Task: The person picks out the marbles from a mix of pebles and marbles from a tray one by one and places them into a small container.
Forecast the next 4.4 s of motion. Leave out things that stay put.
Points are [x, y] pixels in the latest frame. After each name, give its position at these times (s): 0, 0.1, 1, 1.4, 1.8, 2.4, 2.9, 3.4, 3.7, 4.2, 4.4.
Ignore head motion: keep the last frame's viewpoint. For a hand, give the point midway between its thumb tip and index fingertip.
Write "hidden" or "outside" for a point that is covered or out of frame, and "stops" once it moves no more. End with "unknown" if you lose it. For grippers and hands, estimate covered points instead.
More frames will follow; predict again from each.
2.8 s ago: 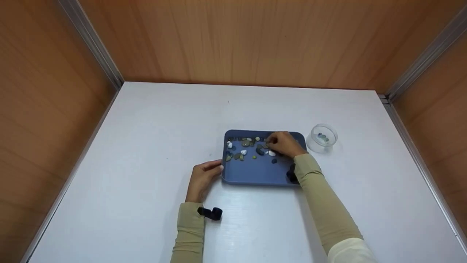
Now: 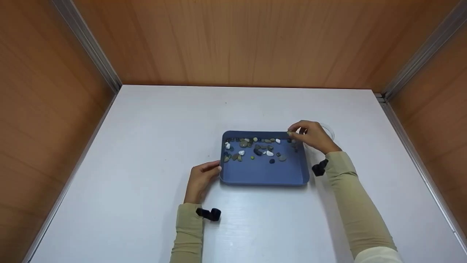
yellow-green glass marble: [290, 134] [292, 133] [312, 131] [318, 132] [320, 133] [307, 141] [307, 141] [307, 141] [307, 141] hidden hidden
right hand: [286, 134] [287, 133] [308, 131] [315, 132] [317, 133] [317, 133] [313, 133] [306, 130] [300, 129] [288, 129] [283, 131]

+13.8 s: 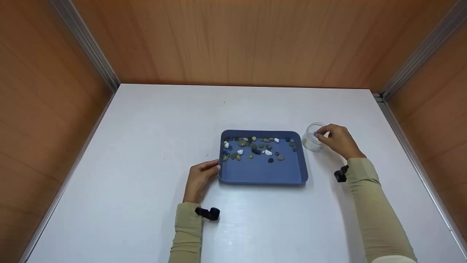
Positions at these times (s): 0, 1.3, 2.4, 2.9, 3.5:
blue glass marble: [316, 134] [313, 148] hidden hidden hidden
right hand: [313, 136] [315, 136] [312, 133] [303, 130] [285, 128]

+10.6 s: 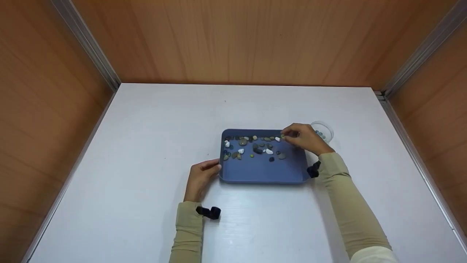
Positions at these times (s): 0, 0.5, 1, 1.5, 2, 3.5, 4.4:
pale green glass marble: [282, 136] [292, 135] [301, 135] [307, 135] [313, 133] [320, 136] hidden
right hand: [279, 137] [288, 136] [297, 136] [303, 135] [310, 135] [317, 136] [310, 135]

